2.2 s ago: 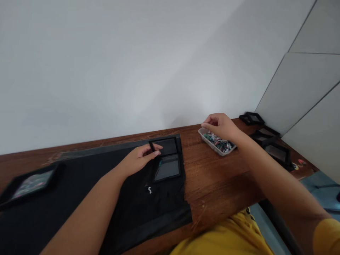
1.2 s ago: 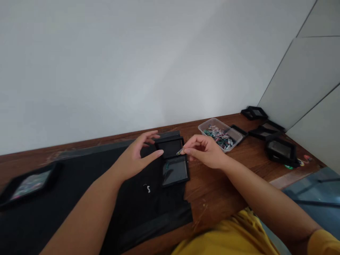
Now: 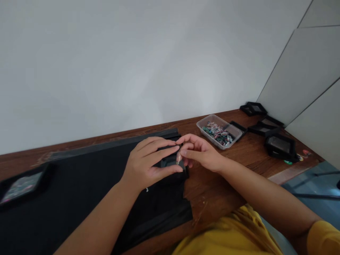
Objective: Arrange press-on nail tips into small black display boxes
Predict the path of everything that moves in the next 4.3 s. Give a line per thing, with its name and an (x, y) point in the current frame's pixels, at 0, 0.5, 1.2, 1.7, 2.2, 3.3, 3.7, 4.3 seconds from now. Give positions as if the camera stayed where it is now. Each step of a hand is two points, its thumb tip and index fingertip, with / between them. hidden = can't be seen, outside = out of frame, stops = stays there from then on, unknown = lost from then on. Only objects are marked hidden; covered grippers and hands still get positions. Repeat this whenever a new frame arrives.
long pale pink press-on nail tip: (178, 158) (177, 161) (175, 162) (174, 162) (174, 163) (171, 168) stops
left hand: (181, 166)/(180, 149) (181, 165)/(178, 154) (180, 164)/(173, 158) (179, 166)/(171, 163) (178, 168)/(173, 160) (169, 169)/(173, 160) (168, 167)/(170, 163) (170, 172)/(160, 176)
right hand: (176, 153)/(177, 145) (173, 156)/(174, 147) (176, 148)/(177, 152) (174, 160)/(176, 163) (176, 155)/(185, 162) (176, 171)/(172, 165) (175, 169)/(173, 168) (173, 175)/(169, 167)

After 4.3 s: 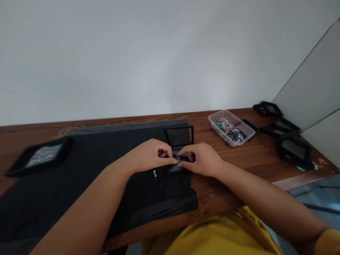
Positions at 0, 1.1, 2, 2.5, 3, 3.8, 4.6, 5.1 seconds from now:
left hand: (177, 162)/(167, 164) (181, 164)/(180, 159) (180, 162)/(175, 158) (178, 160)/(176, 155) (179, 161)/(176, 157) (179, 161)/(179, 152) stops
right hand: (180, 165)/(176, 157) (187, 158)/(178, 154) (183, 155)/(177, 152) (183, 153)/(177, 151) (182, 157)/(175, 153) (223, 126)/(221, 120) (221, 127)/(217, 125) (224, 117)/(220, 111)

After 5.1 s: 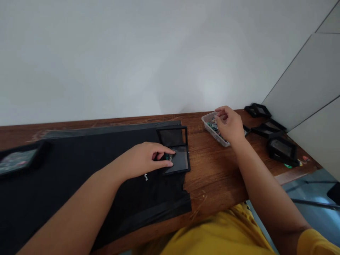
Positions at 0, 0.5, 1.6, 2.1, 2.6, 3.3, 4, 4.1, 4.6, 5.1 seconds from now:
grey decorated press-on nail tip: (216, 116) (191, 132) (178, 148) (176, 150) (179, 151) (181, 153) (178, 155) (178, 156) (179, 160) (177, 158)
left hand: (173, 163)/(172, 155) (173, 162)/(169, 154) (180, 151)/(182, 146) (180, 151)/(176, 152) (182, 155)/(179, 158) (182, 156)/(180, 154) (184, 159)/(181, 154) (184, 159)/(179, 154) (183, 163)/(180, 160) (181, 159)/(176, 157)
right hand: (216, 118)/(213, 112) (190, 134)/(191, 125) (179, 152)/(179, 142) (179, 153)/(178, 141) (177, 153)/(176, 142) (179, 151)/(180, 142) (173, 155)/(179, 144) (173, 153)/(179, 143) (180, 138)/(188, 142) (177, 141)/(187, 143)

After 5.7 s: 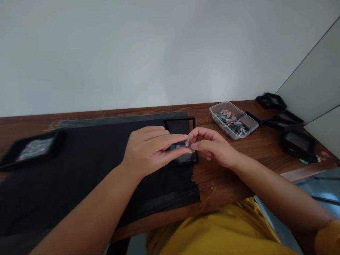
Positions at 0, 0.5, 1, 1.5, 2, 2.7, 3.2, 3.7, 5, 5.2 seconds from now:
grey decorated press-on nail tip: (188, 142) (189, 148) (189, 150) (186, 144) (181, 142) (181, 142) (179, 140) (179, 142) (177, 141) (176, 142)
left hand: (190, 145)/(189, 139) (194, 151)/(191, 146) (195, 155)/(190, 147) (185, 146)/(193, 143) (176, 138)/(187, 142) (185, 142)/(193, 141) (181, 139)/(182, 140) (182, 138)/(180, 140) (176, 135)/(182, 141) (175, 136)/(182, 141)
right hand: (187, 147)/(188, 142) (181, 160)/(191, 149) (185, 160)/(192, 153) (184, 156)/(189, 150) (181, 166)/(182, 151) (184, 171)/(182, 146) (185, 172)/(176, 148) (185, 172)/(173, 151) (180, 174)/(170, 147) (178, 177)/(169, 145)

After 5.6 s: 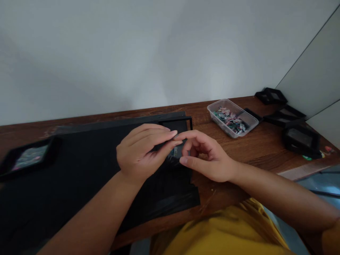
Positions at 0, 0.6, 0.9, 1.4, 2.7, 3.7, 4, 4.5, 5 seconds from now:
grey decorated press-on nail tip: (176, 137) (184, 138) (185, 139) (186, 144) (183, 150) (183, 151) (182, 150) (178, 151) (178, 151)
left hand: (178, 135)/(182, 138) (182, 138)/(185, 139) (184, 140)/(188, 142) (190, 149)/(188, 137) (188, 152)/(179, 152) (172, 155)/(167, 147) (172, 155)/(167, 149) (172, 155)/(168, 152) (168, 155)/(167, 153)
right hand: (177, 163)/(173, 140) (178, 153)/(181, 141) (177, 142)/(186, 144) (178, 137)/(190, 147) (181, 141)/(190, 150) (182, 155)/(184, 146) (181, 154)/(181, 147) (179, 153)/(178, 149) (178, 153)/(178, 147)

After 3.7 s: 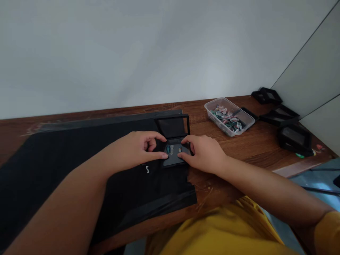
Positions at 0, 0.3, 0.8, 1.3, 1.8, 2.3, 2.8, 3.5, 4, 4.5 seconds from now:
grey decorated press-on nail tip: (180, 149) (178, 149) (175, 150) (175, 150) (174, 149) (174, 149) (173, 146) (173, 145) stops
left hand: (168, 154)/(163, 145) (168, 154)/(163, 148) (168, 154)/(164, 151) (164, 154)/(163, 152) (167, 157)/(165, 152) (165, 151)/(166, 149) (166, 148)/(166, 144) (171, 148)/(173, 143) (170, 147)/(170, 142) (160, 134)/(159, 135)
right hand: (179, 154)/(181, 145) (177, 153)/(178, 146) (175, 152)/(174, 147) (175, 152)/(175, 146) (175, 152)/(174, 146) (174, 151)/(175, 147) (174, 148)/(174, 143) (175, 147)/(172, 142) (178, 142)/(179, 135) (224, 121)/(218, 117)

